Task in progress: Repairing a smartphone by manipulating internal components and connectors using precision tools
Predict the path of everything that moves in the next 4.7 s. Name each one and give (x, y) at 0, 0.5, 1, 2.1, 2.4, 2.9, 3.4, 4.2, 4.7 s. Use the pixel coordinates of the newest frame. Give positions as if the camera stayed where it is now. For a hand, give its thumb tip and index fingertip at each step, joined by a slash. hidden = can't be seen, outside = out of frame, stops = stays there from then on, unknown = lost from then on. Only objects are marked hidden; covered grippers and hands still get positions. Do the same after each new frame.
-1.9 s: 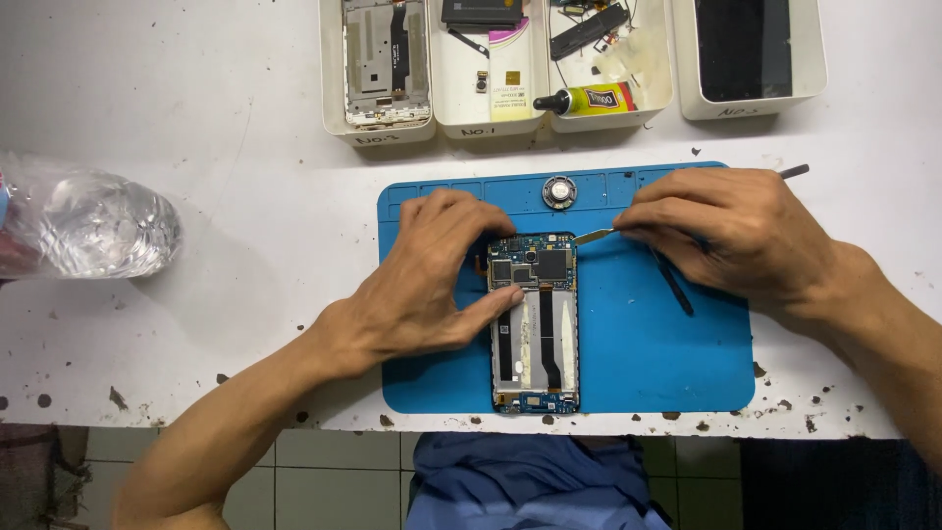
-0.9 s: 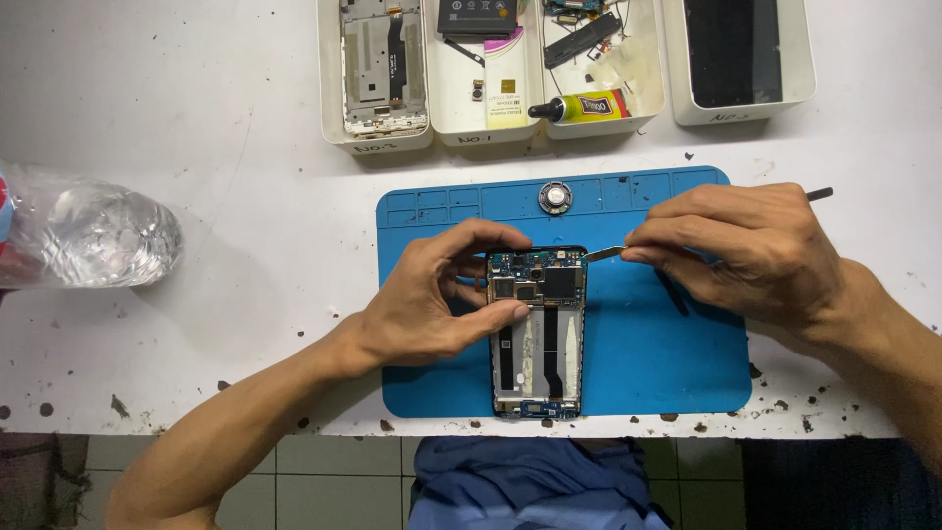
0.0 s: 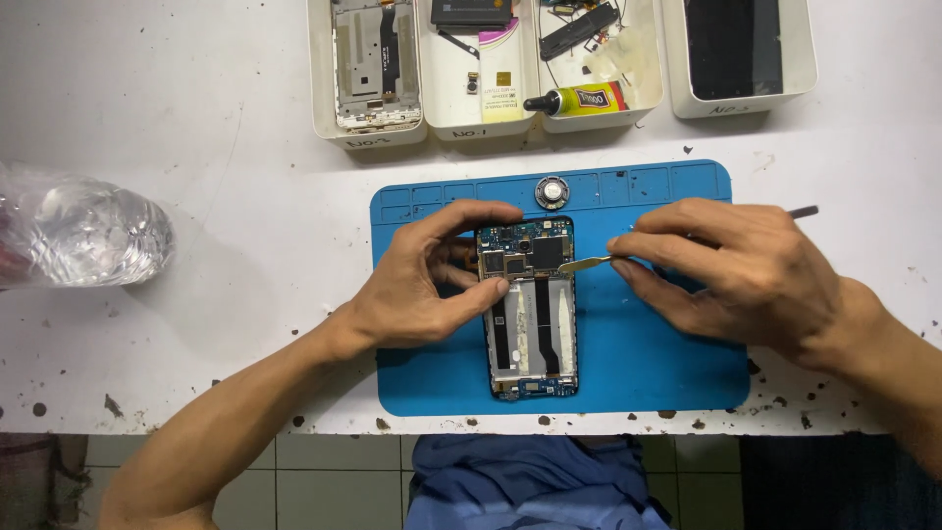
opened smartphone with exposed circuit board: (528, 306) (529, 304) (529, 302) (540, 297) (557, 328) (546, 319) (535, 309) (544, 315) (546, 313)
flat metal pry tool: (686, 240) (659, 273) (654, 296) (637, 312) (639, 298) (659, 273) (644, 267) (640, 271) (638, 278)
left hand: (506, 281)/(520, 216) (483, 283)/(519, 201) (480, 279)/(522, 206) (499, 302)/(522, 190) (513, 328)/(552, 231) (506, 292)/(527, 230) (480, 332)/(505, 226) (499, 343)/(505, 245) (501, 345)/(506, 246)
right hand: (616, 267)/(618, 246) (609, 281)/(601, 261) (611, 293)/(597, 271) (589, 302)/(579, 273) (585, 289)/(580, 270) (625, 279)/(607, 253) (615, 275)/(599, 245) (591, 276)/(599, 263) (593, 282)/(595, 265)

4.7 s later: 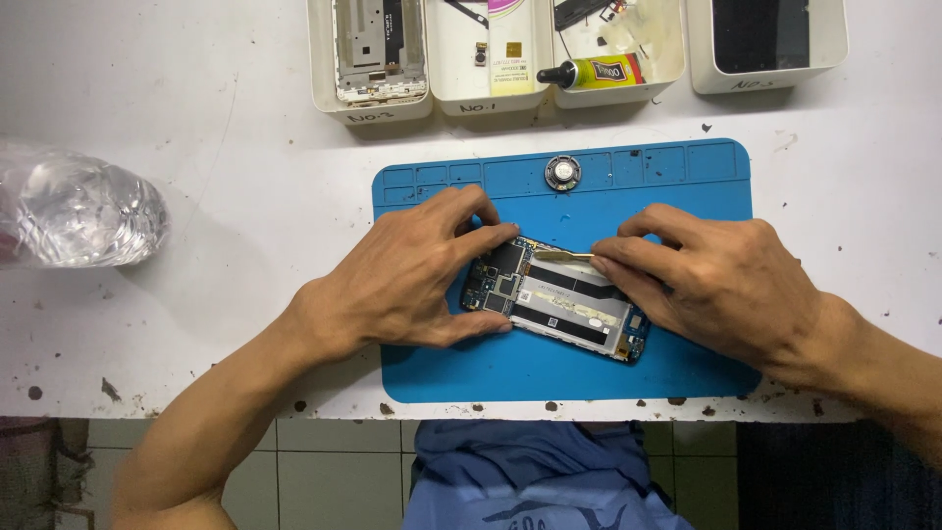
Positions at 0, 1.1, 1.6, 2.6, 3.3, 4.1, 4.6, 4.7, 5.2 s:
flat metal pry tool: (652, 262) (647, 268) (662, 260) (663, 263) (654, 263) (640, 231) (633, 217) (635, 213) (646, 221)
left hand: (508, 330)/(515, 227) (508, 328)/(512, 231) (505, 333)/(514, 236) (510, 331)/(509, 238) (513, 330)/(507, 239) (513, 329)/(507, 240) (513, 330)/(509, 240) (512, 329)/(508, 242) (493, 336)/(513, 200)
right hand: (604, 266)/(607, 248) (603, 273)/(595, 258) (597, 269)/(595, 255) (603, 277)/(594, 249) (587, 269)/(592, 262) (592, 244)/(587, 231) (581, 233)/(576, 216) (577, 234)/(571, 222) (590, 238)/(588, 218)

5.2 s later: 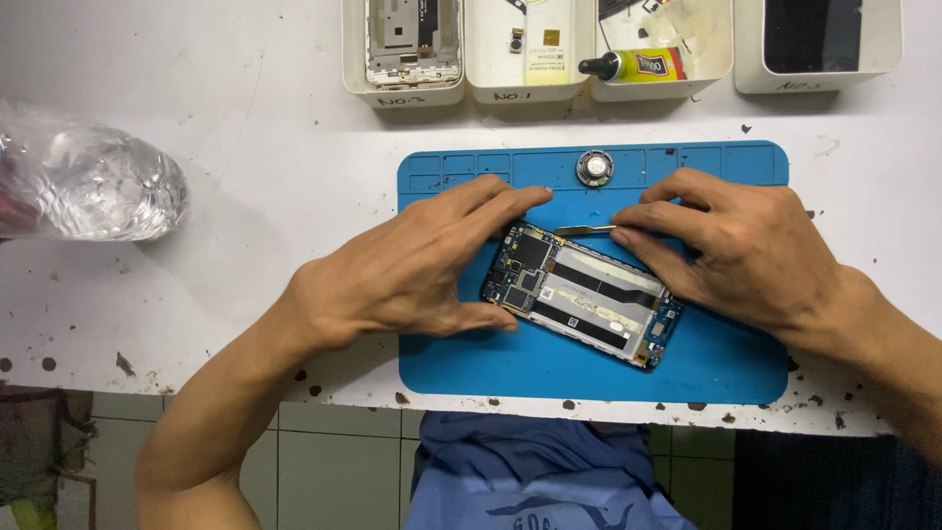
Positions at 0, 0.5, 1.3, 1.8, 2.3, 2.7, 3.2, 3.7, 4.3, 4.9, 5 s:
opened smartphone with exposed circuit board: (581, 296) (583, 294) (588, 298) (567, 323) stops
flat metal pry tool: (680, 222) (676, 256) (675, 275) stops
small black-handled screwdriver: hidden hidden (711, 243) (710, 241) (706, 256) (697, 208) (670, 214) (661, 192) stops
left hand: (516, 332)/(546, 194) (488, 306)/(529, 198) (546, 299)/(516, 228) (530, 297)/(550, 230) (530, 283)/(539, 228) (532, 280)/(537, 220) (493, 271)/(509, 260) (519, 272)/(532, 235) (520, 270)/(528, 249) (522, 270)/(518, 251) (523, 270)/(520, 251)
right hand: (618, 237)/(618, 216) (642, 246)/(641, 219) (702, 275)/(720, 237) (664, 275)/(678, 249) (669, 278)/(695, 276) (685, 224)/(643, 203) (669, 235)/(651, 182) (677, 196)/(652, 166) (671, 189)/(652, 166) (670, 195)/(649, 170) (668, 196)/(649, 168)

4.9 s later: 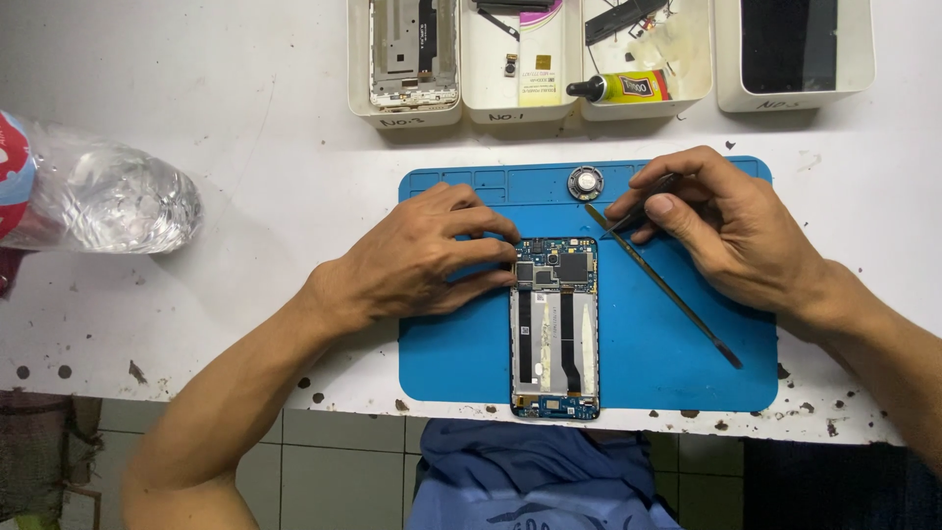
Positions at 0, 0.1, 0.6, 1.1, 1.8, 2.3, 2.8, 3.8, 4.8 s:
small black-handled screwdriver: (640, 208) (641, 208) (637, 210) (638, 210) (643, 211) (644, 212) (646, 211) (627, 261) (606, 264)
right hand: (655, 208)/(635, 185) (653, 209)/(634, 183) (643, 219)/(631, 179) (643, 219)/(630, 179) (643, 217)/(627, 179) (640, 227)/(635, 190) (651, 222)/(640, 202) (625, 285)/(609, 264) (623, 277)/(610, 258)

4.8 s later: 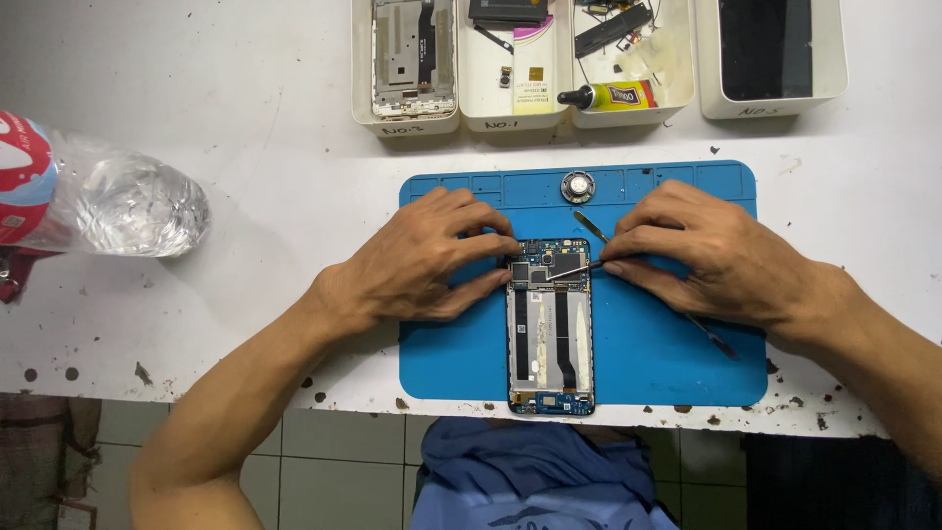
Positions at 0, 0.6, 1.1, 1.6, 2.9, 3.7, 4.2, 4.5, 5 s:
small black-handled screwdriver: (599, 264) (620, 228) (626, 214) stops
left hand: (509, 277)/(514, 253) (522, 291)/(519, 227) (530, 287)/(527, 234) (533, 288)/(531, 240) (530, 283)/(541, 227) (525, 282)/(532, 229) (522, 287)/(531, 234) (520, 287)/(529, 239) (491, 220)/(488, 190)
right hand: (615, 276)/(603, 258) (634, 250)/(623, 223) (585, 297)/(583, 221) (577, 298)/(590, 239) (600, 264)/(574, 223) (588, 291)/(573, 214) (625, 280)/(623, 239) (622, 270)/(620, 240) (622, 268)/(622, 242)

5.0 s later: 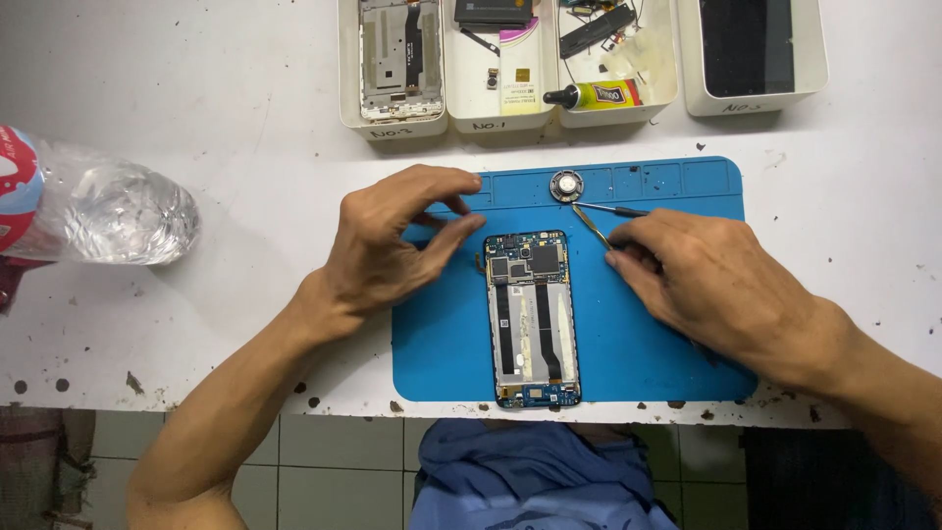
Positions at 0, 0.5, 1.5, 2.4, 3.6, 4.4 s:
flat metal pry tool: (645, 280) (678, 256) (699, 216) (685, 220) (685, 221) (676, 225)
left hand: (480, 220)/(477, 189) (492, 242)/(483, 227) (522, 283)/(527, 234) (522, 283)/(527, 235) (520, 282)/(543, 245) (519, 284)/(544, 236)
right hand: (612, 265)/(612, 239) (648, 239)/(641, 224) (635, 252)/(625, 227) (622, 250)/(620, 230) (620, 247)/(611, 230) (612, 251)/(601, 232)

